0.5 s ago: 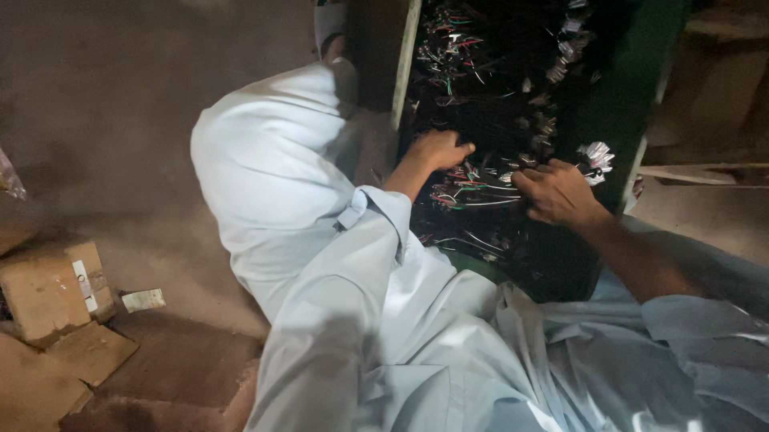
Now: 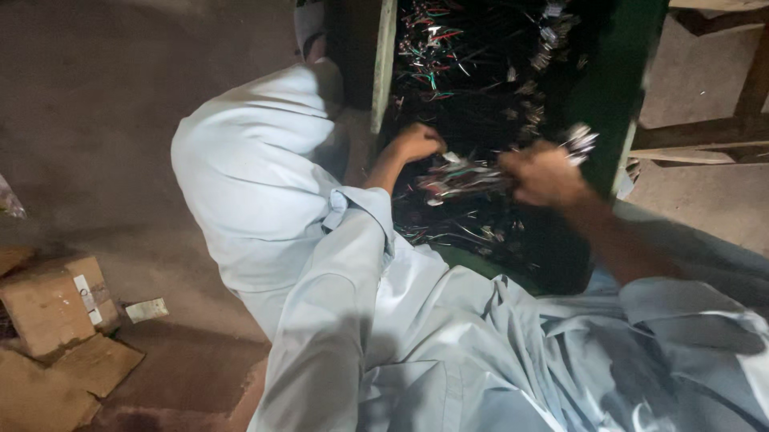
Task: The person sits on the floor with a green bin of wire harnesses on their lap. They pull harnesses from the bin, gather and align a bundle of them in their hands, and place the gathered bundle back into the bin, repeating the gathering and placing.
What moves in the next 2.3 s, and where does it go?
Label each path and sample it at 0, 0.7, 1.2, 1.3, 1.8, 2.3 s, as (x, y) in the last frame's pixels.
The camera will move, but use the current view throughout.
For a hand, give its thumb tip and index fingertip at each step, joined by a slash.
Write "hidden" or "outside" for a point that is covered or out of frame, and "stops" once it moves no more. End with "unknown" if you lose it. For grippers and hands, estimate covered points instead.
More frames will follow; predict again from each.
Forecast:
bundle of black wire harnesses: (507, 172) (581, 141) (674, 139) (702, 139) outside outside
left hand: (448, 146)/(447, 141) (443, 134)/(439, 115) (463, 180)/(478, 90) (476, 183)/(498, 80) (596, 198)/(621, 83) (619, 114)/(615, 80)
right hand: (519, 192)/(507, 166) (615, 184)/(612, 165) (709, 212)/(708, 165) (747, 223)/(745, 168) outside outside

